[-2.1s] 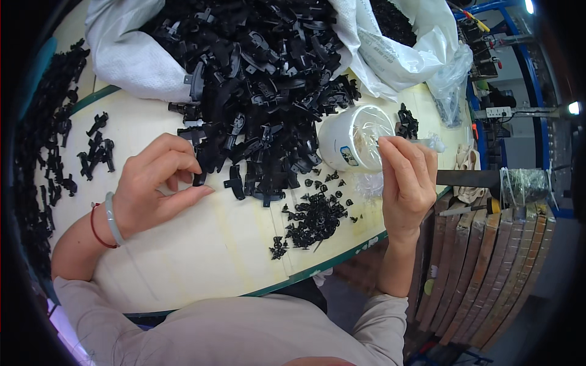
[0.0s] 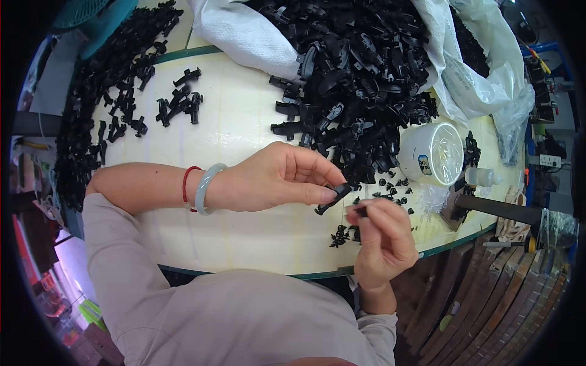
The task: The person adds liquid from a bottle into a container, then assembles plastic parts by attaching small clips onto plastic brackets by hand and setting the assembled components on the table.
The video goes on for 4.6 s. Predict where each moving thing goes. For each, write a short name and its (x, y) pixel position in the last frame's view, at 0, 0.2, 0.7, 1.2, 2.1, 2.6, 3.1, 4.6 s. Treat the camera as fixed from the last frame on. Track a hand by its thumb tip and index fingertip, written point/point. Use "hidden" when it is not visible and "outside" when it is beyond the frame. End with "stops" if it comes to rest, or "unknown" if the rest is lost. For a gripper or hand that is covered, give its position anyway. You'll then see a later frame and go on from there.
black plastic bracket: (333, 199) (332, 198) (334, 201) (331, 203) (213, 137) (199, 133) (182, 128) (182, 128)
black plastic bracket: (287, 129) (287, 129) (287, 129) (287, 129) (287, 129) (287, 129) (279, 155) hidden
small black clip: (361, 211) (353, 201) (349, 194) (342, 194) (221, 130) hidden hidden hidden
left hand: (326, 199)/(343, 183) (325, 196)/(341, 191) (329, 197)/(339, 198) (326, 201)/(331, 199) (208, 139)/(210, 130) (255, 136)/(259, 109) (282, 166)/(295, 147) (364, 180)/(362, 190)
right hand: (352, 220)/(358, 208) (350, 208)/(362, 198) (351, 203)/(357, 195) (345, 205)/(352, 194) (384, 185)/(390, 178) (378, 215)/(385, 213) (391, 211)/(394, 200) (356, 198)/(351, 185)

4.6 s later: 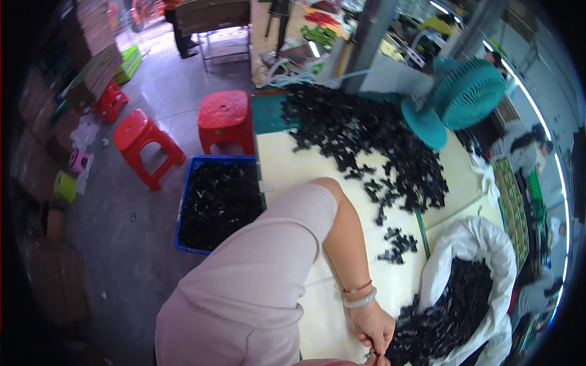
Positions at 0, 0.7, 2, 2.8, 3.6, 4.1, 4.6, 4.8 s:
black plastic bracket: hidden hidden (362, 339) (367, 344) (371, 344) (371, 344) (369, 331) (378, 287)
small black clip: hidden hidden outside outside (377, 348) (377, 346) (373, 332) (380, 289)
left hand: (379, 355)/(371, 357) (369, 340)/(359, 342) (354, 337)/(363, 344) (365, 339)/(369, 341) (372, 339)/(373, 343) (371, 339)/(371, 343) (370, 327)/(372, 328) (379, 281)/(382, 279)
right hand: (376, 357)/(387, 351) (364, 350)/(374, 349) outside outside (373, 350)/(383, 349) (372, 350)/(382, 348) (369, 355)/(388, 355) outside

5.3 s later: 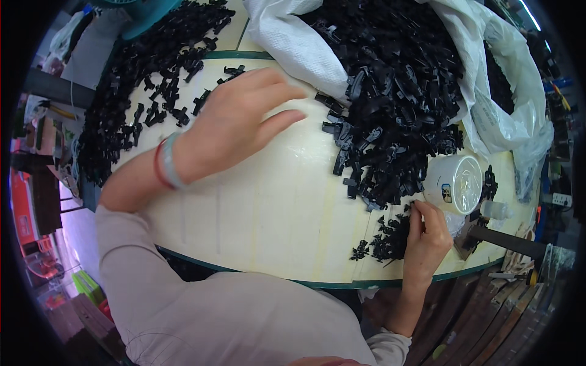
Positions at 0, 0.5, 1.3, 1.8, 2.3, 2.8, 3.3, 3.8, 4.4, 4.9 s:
black plastic bracket: (328, 102) (307, 111) (359, 207) (358, 208) (345, 228) (355, 222) (359, 217) (358, 220) (289, 158) hidden
small black clip: hidden hidden (400, 226) (404, 223) (465, 182) (433, 215) (373, 211) (367, 211) (291, 151) hidden
left hand: (294, 117)/(298, 98) (295, 118)/(293, 112) (350, 209)/(354, 210) (347, 203)/(362, 196) (344, 229)/(364, 218) (351, 217)/(367, 212) (353, 212)/(365, 203) (353, 212)/(365, 206) (278, 157)/(287, 147) (284, 128)/(290, 107)
right hand: (416, 211)/(419, 204) (350, 240)/(348, 221) (395, 236)/(403, 225) (400, 233)/(410, 222) (467, 193)/(472, 184) (428, 222)/(437, 212) (376, 220)/(380, 212) (370, 219)/(373, 213) (423, 216)/(429, 205) (430, 223)/(434, 218)

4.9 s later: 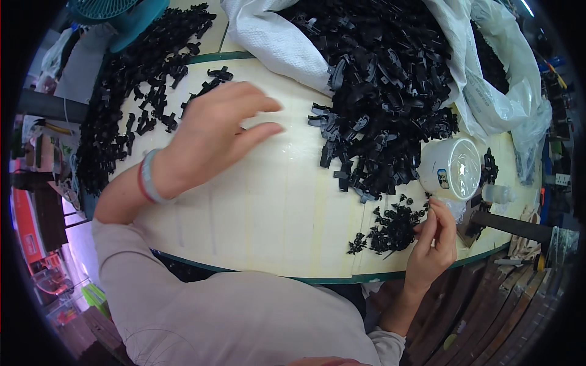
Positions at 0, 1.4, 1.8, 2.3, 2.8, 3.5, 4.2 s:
black plastic bracket: hidden (346, 204) (347, 220) (349, 217) (363, 206) (359, 212) (256, 147)
small black clip: (428, 202) (420, 216) (469, 177) (468, 171) (385, 211) (370, 207) (266, 143)
left hand: (269, 125)/(274, 104) (335, 198)/(350, 203) (342, 218)/(354, 220) (346, 227)/(363, 220) (358, 206)/(367, 205) (354, 215)/(363, 214) (247, 147)/(245, 141)
right hand: (430, 213)/(433, 208) (417, 224)/(424, 212) (469, 186)/(475, 180) (470, 181)/(475, 172) (385, 218)/(393, 211) (374, 214)/(381, 208) (428, 209)/(431, 205)

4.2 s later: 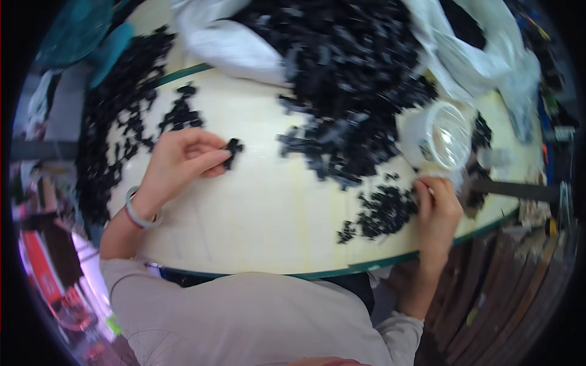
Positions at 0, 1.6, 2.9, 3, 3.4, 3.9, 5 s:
black plastic bracket: (232, 153) hidden hidden hidden hidden hidden (219, 150)
black plastic bracket: hidden hidden (286, 132) (285, 129) (286, 124) (289, 144) (318, 196)
small black clip: hidden hidden (417, 220) (416, 213) (457, 152) (448, 139) (337, 190)
left hand: (222, 154)/(221, 149) (453, 209)/(457, 205) (272, 141)/(272, 124) (278, 145)/(277, 124) (279, 133)/(272, 119) (285, 153)/(281, 147) (315, 195)/(333, 182)
right hand: (421, 186)/(423, 182) (390, 242)/(398, 236) (411, 227)/(421, 221) (411, 220)/(421, 213) (461, 163)/(466, 151) (456, 147)/(457, 138) (341, 198)/(343, 188)

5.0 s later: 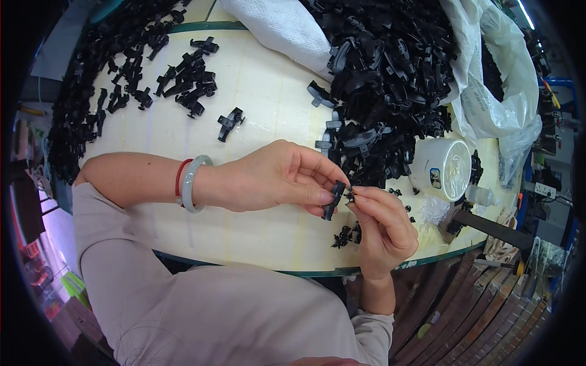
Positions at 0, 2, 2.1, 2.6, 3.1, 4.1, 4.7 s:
black plastic bracket: (334, 199) (237, 134) stops
black plastic bracket: hidden (320, 102) (321, 108) (328, 218) (334, 214) (336, 213) (345, 206)
small black clip: hidden hidden hidden (405, 218) (425, 213) (451, 184) (361, 206)
left hand: (329, 197)/(345, 186) (297, 105)/(306, 91) (296, 110)/(306, 96) (316, 223)/(337, 215) (322, 214)/(349, 195) (328, 213)/(343, 202) (338, 206)/(354, 196)
right hand: (351, 204)/(359, 196) (409, 210)/(416, 205) (413, 216)/(421, 212) (402, 223)/(408, 214) (421, 220)/(432, 212) (450, 192)/(458, 185) (358, 214)/(370, 207)

